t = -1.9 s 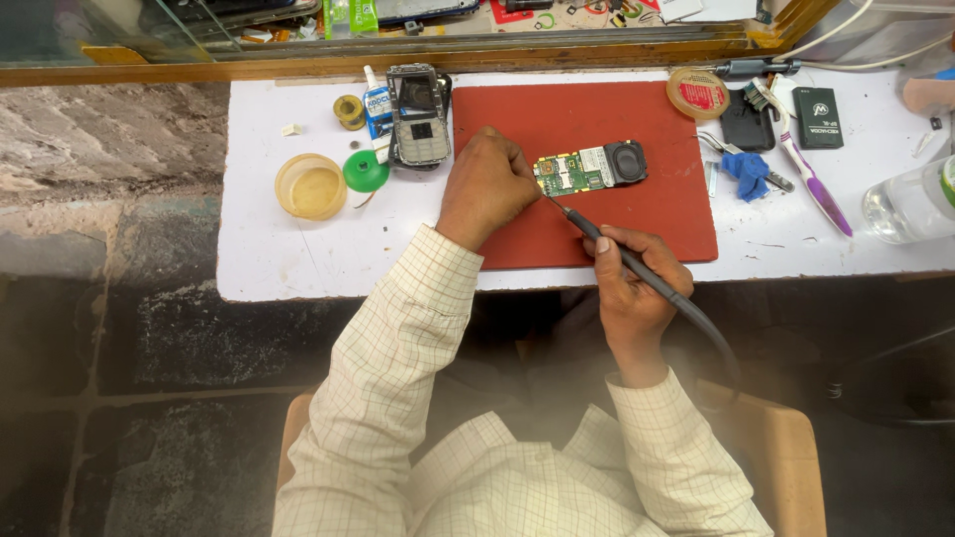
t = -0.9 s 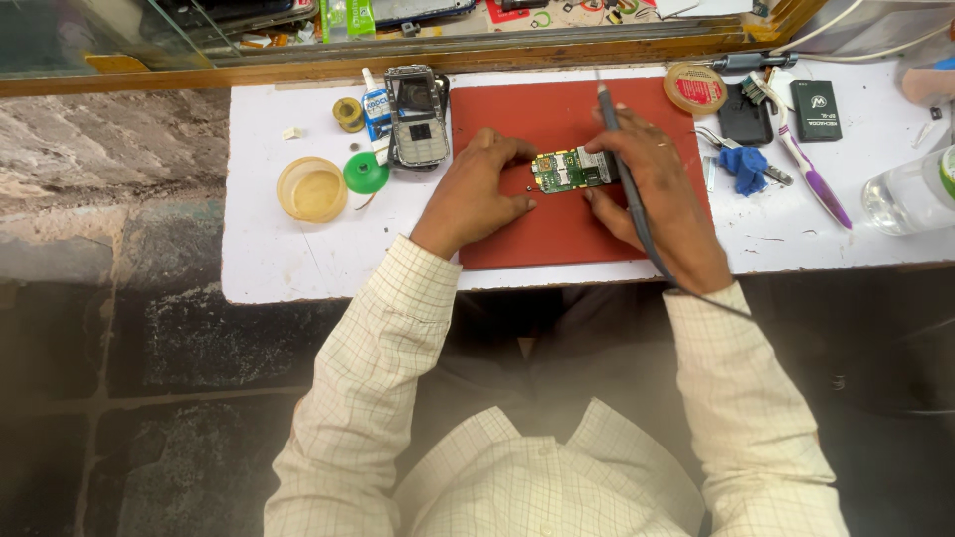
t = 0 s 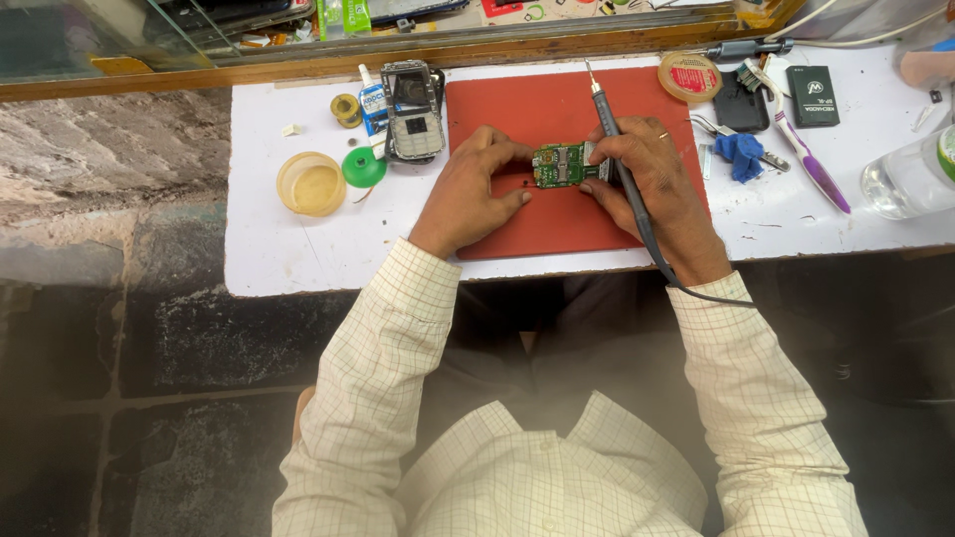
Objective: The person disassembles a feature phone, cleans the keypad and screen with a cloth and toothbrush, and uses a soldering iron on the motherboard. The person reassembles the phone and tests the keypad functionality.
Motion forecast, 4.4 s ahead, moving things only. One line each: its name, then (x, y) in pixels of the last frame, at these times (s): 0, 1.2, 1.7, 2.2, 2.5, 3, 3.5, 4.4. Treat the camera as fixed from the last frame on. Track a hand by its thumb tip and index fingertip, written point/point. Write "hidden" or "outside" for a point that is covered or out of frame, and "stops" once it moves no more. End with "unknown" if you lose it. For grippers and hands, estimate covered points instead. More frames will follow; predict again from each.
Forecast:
grey soldering iron: (619, 157) (671, 186) (416, 272) (259, 230) (271, 217) (257, 217) (302, 229) (344, 236)
round yellowish flux tub: (310, 183) (310, 183) (310, 183) (310, 183) (308, 187) (299, 180) (353, 180) (391, 195)
crumpled blue cloth: (739, 155) (739, 155) (739, 155) (739, 155) (739, 155) (739, 155) (739, 155) (873, 90)
left hand: (528, 199)/(532, 156) (533, 190)/(521, 172) (371, 241)/(406, 249) (329, 204)/(262, 197) (341, 203)/(274, 196) (334, 195)/(268, 197) (389, 213)/(317, 183) (418, 230)/(351, 177)
right hand: (582, 190)/(596, 156) (703, 201)/(684, 180) (458, 382)/(437, 328) (714, 183)/(704, 153) (734, 189)/(727, 175) (722, 150)/(737, 142) (792, 105)/(800, 89) (802, 124)/(809, 107)

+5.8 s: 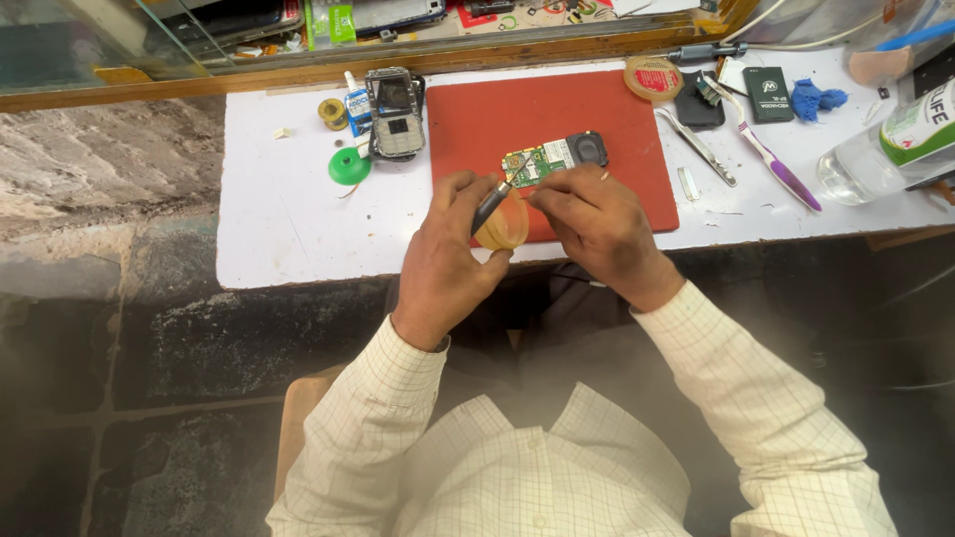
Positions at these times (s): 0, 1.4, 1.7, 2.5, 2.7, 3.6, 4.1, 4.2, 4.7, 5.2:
grey soldering iron: (480, 218) (372, 238) (467, 173) (481, 157) (480, 157) (548, 191) (665, 245) (664, 239) (607, 232) (597, 218)
round yellowish flux tub: (504, 221) (344, 201) stops
left hand: (505, 249)/(495, 178) (423, 215)/(390, 204) (500, 186)/(480, 191) (510, 180)/(489, 185) (505, 175)/(484, 184) (526, 146)/(568, 190) (560, 239)/(567, 233) (510, 186)/(500, 186) stops
right hand: (544, 201)/(537, 194) (526, 197)/(527, 198) (523, 198)/(524, 196) (536, 207)/(538, 200) (620, 187)/(619, 177) (509, 355)/(530, 334) (699, 288)/(681, 241) (677, 255)/(667, 224) (579, 219)/(594, 212) (565, 205)/(573, 196)

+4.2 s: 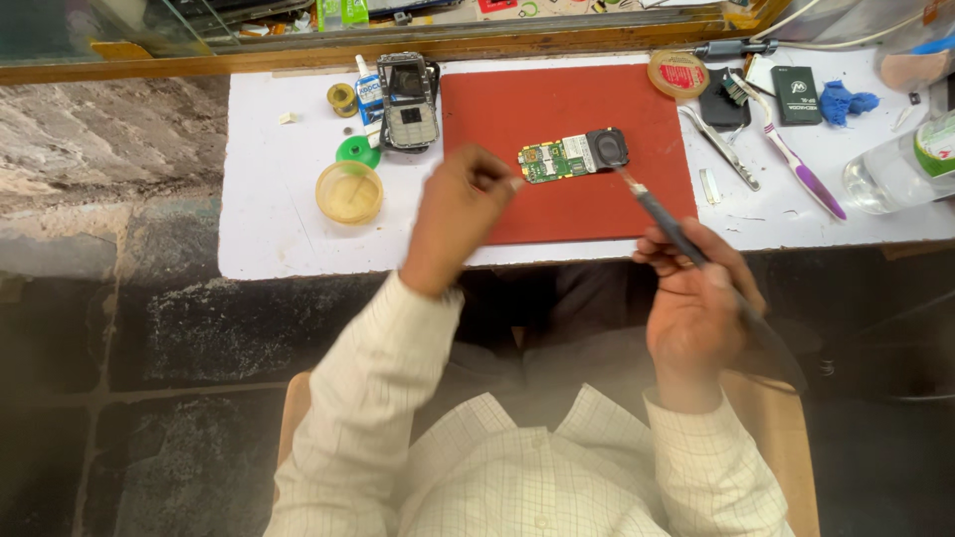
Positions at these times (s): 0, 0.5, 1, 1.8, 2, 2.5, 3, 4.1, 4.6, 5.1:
grey soldering iron: (683, 245) (622, 233) (611, 219) (611, 223) stops
right hand: (697, 262)/(687, 229) (593, 219)/(609, 212) (579, 204)/(587, 195) stops

